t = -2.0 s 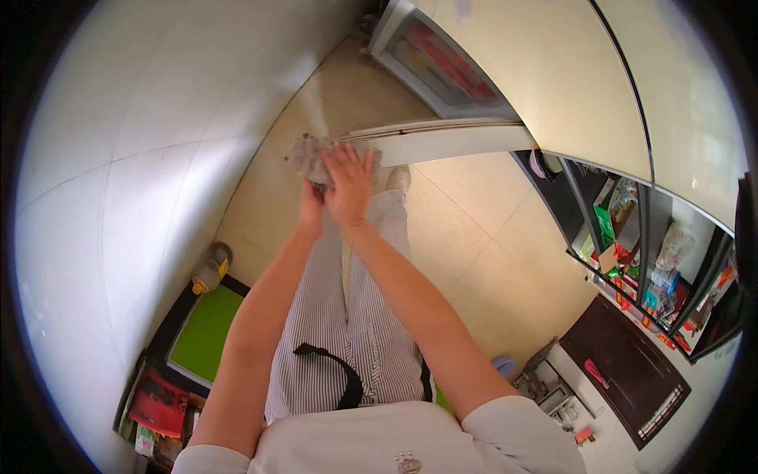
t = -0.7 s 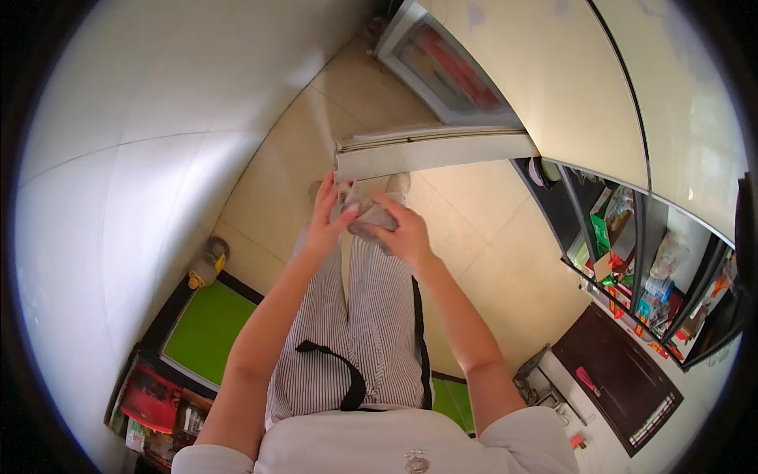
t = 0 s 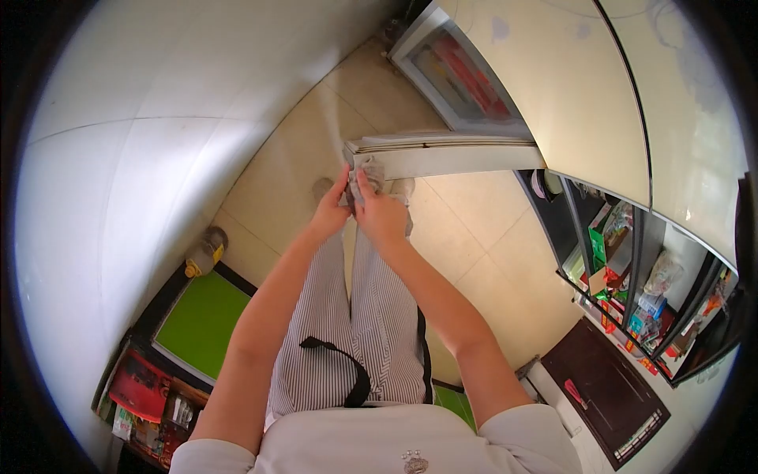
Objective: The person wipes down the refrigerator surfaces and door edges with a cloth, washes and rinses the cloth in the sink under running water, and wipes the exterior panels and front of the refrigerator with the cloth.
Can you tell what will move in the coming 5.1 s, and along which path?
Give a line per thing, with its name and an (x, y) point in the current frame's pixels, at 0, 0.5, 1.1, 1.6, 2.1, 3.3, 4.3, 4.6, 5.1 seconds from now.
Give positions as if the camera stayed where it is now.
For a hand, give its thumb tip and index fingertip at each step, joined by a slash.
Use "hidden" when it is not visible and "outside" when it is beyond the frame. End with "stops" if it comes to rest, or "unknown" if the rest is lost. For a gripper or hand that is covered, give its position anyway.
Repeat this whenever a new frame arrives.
gray cloth: (373, 180) (385, 208) (357, 197) (361, 196) (374, 208) (369, 199) (376, 231) (373, 213) (361, 210)
cream lower refrigerator door: (448, 156) (447, 168) (439, 162) (439, 157) (441, 155) (445, 164) (447, 163) (463, 154) (463, 154)
left hand: (349, 209)/(347, 164) (346, 212)/(347, 171) (346, 189)/(363, 157) (347, 177)/(362, 149) (351, 187)/(363, 147) (340, 191)/(362, 160) (354, 193)/(361, 148) (353, 199)/(348, 177) (357, 211)/(359, 204)
right hand: (360, 204)/(360, 173) (390, 206)/(407, 177) (352, 209)/(355, 180) (359, 212)/(353, 182) (378, 209)/(379, 178) (349, 213)/(353, 184) (377, 232)/(387, 198) (372, 232)/(392, 190) (372, 233)/(385, 184)

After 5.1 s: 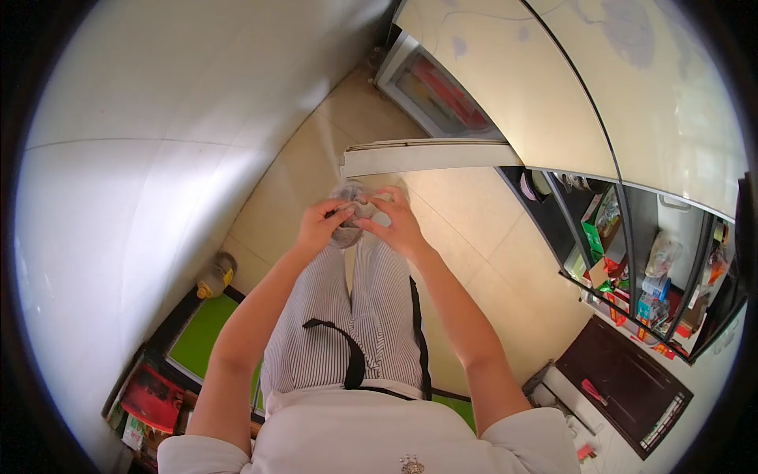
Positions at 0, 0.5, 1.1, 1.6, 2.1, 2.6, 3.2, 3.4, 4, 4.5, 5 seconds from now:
gray cloth: (353, 211) (372, 207) (373, 172) (399, 168) (394, 174) (389, 178) (398, 172) (473, 171) (443, 178) (444, 180) (363, 184)
left hand: (349, 211)/(351, 206) (350, 183)/(345, 167) (350, 175)/(350, 144) (353, 185)/(353, 154) (353, 188)/(353, 156) (353, 189)/(352, 157) (353, 182)/(353, 151) (348, 180)/(349, 149) (270, 376)/(43, 300) unknown
right hand: (363, 229)/(371, 188) (374, 204)/(391, 188) (376, 161)/(385, 148) (405, 166)/(409, 149) (397, 173)/(404, 158) (396, 185)/(398, 161) (402, 181)/(405, 160) (477, 165)/(487, 156) (446, 169)/(458, 159) (448, 169)/(459, 155) (373, 178)/(373, 151)

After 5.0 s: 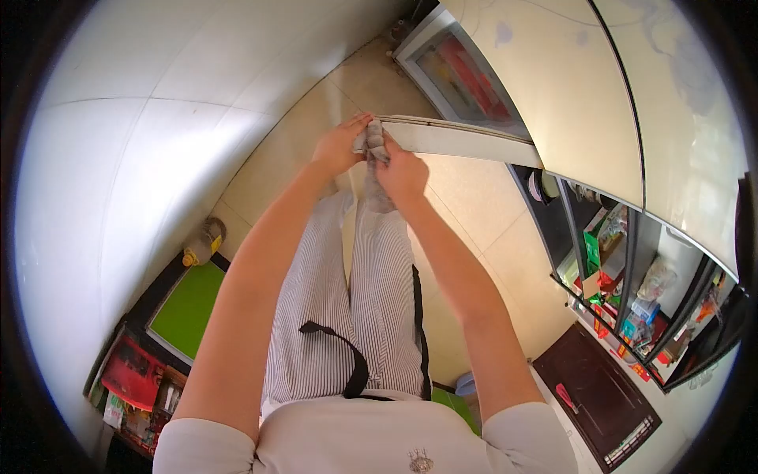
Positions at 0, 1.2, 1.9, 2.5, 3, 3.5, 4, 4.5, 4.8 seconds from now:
gray cloth: (377, 166) (362, 171) (366, 156) (355, 170) (377, 165) (416, 150) (350, 144) (358, 150) (369, 144)
left hand: (367, 156)/(371, 113) (357, 171)/(354, 138) (359, 173)/(354, 149) (352, 175)/(352, 150) (353, 169)/(354, 144) (360, 158)/(351, 129) (348, 147)/(347, 135) (349, 154)/(349, 139) (341, 147)/(343, 139)
right hand: (389, 161)/(392, 131) (357, 143)/(361, 136) (379, 153)/(381, 130) (358, 165)/(362, 139) (379, 162)/(389, 135) (421, 140)/(430, 124) (353, 139)/(356, 111) (368, 165)/(361, 132) (361, 154)/(358, 124)

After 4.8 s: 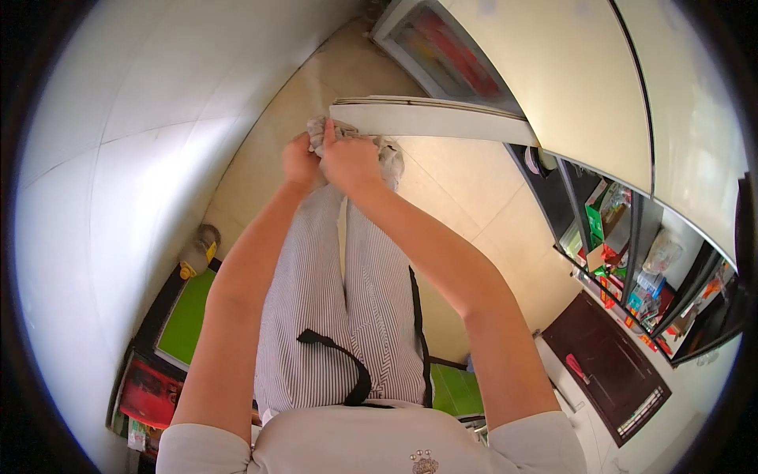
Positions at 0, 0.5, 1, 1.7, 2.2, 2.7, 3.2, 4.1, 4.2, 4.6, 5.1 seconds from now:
gray cloth: (343, 142) (393, 158) (333, 198) (402, 169) (385, 186) (418, 172) (370, 176) (478, 164) (483, 162) (392, 166) (451, 163)
cream lower refrigerator door: (432, 118) (438, 121) (437, 134) (444, 137) stops
left hand: (316, 147)/(316, 139) (334, 145)/(325, 123) (319, 174)/(318, 152) (346, 177)/(332, 131) (355, 178)/(333, 138) (353, 180)/(333, 142) unknown
right hand: (335, 155)/(329, 122) (396, 161)/(398, 122) (335, 181)/(341, 149) (403, 164)/(416, 137) (393, 175)/(403, 142) (425, 157)/(438, 138) (379, 178)/(380, 148) (492, 157)/(497, 140) (491, 157)/(499, 138) (403, 172)/(399, 142) (461, 162)/(467, 139)

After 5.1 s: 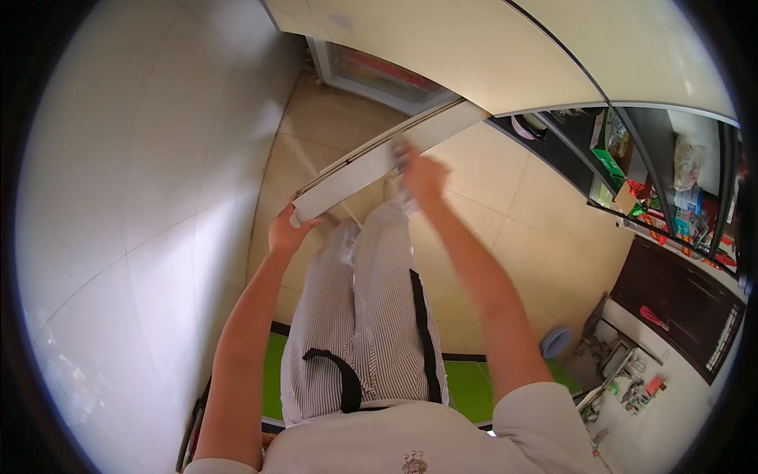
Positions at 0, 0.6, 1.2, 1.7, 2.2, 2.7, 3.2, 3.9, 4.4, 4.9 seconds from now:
gray cloth: (403, 172) (362, 182) (355, 238) (300, 240) (356, 205) (312, 217) (355, 212) (326, 244) (314, 228) (314, 221)
cream lower refrigerator door: (386, 154) (372, 156) (381, 175) (362, 201) (338, 188) (353, 173) (362, 178) (365, 176) (359, 167) (361, 164)
left hand: (318, 223)/(297, 197) (320, 221)/(296, 193) (321, 228)/(301, 203) (288, 214)/(310, 214) (299, 222)/(279, 199) (318, 233)/(299, 201) (325, 237)/(300, 209) (323, 232)/(299, 213) (313, 220)/(302, 209) (313, 218)/(304, 209)
right hand: (412, 166)/(409, 143) (370, 186)/(366, 159) (351, 231)/(364, 195) (290, 254)/(310, 200) (360, 175)/(365, 156) (305, 212)/(313, 190) (342, 201)/(351, 178) (324, 241)/(323, 219) (311, 231)/(310, 207) (318, 222)/(313, 200)

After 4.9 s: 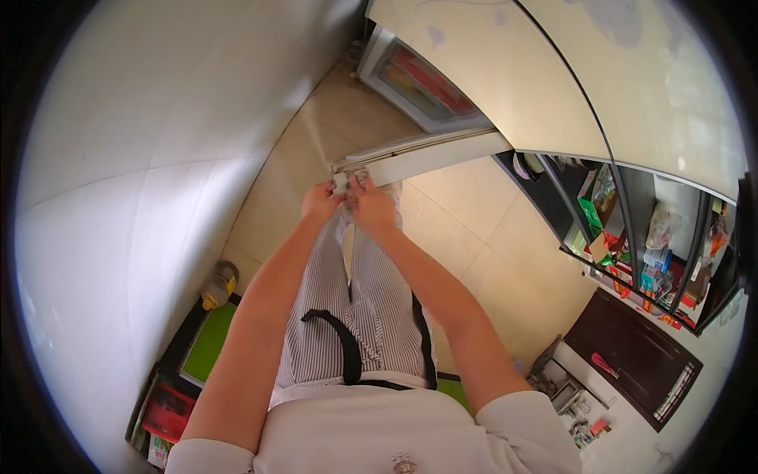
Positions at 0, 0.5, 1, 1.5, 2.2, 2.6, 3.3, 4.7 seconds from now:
gray cloth: (351, 197) (349, 200) (351, 206) (349, 203) (439, 219) (439, 197) (371, 136) (526, 118)
cream lower refrigerator door: (422, 156) (422, 158) (422, 161) (420, 162) (418, 117) (427, 91) (422, 97) (422, 97)
left hand: (345, 195)/(335, 185) (342, 197)/(334, 187) (345, 204)/(337, 193) (346, 206)/(334, 187) (328, 104)/(314, 113) (348, 24)/(366, 34) (357, 139)/(357, 135) (495, 128)/(510, 119)
right hand: (354, 198)/(355, 177) (350, 201)/(347, 180) (360, 202)/(354, 182) (356, 203)/(349, 185) (450, 209)/(455, 198) (448, 198)/(454, 188) (366, 149)/(415, 145) (493, 116)/(503, 111)

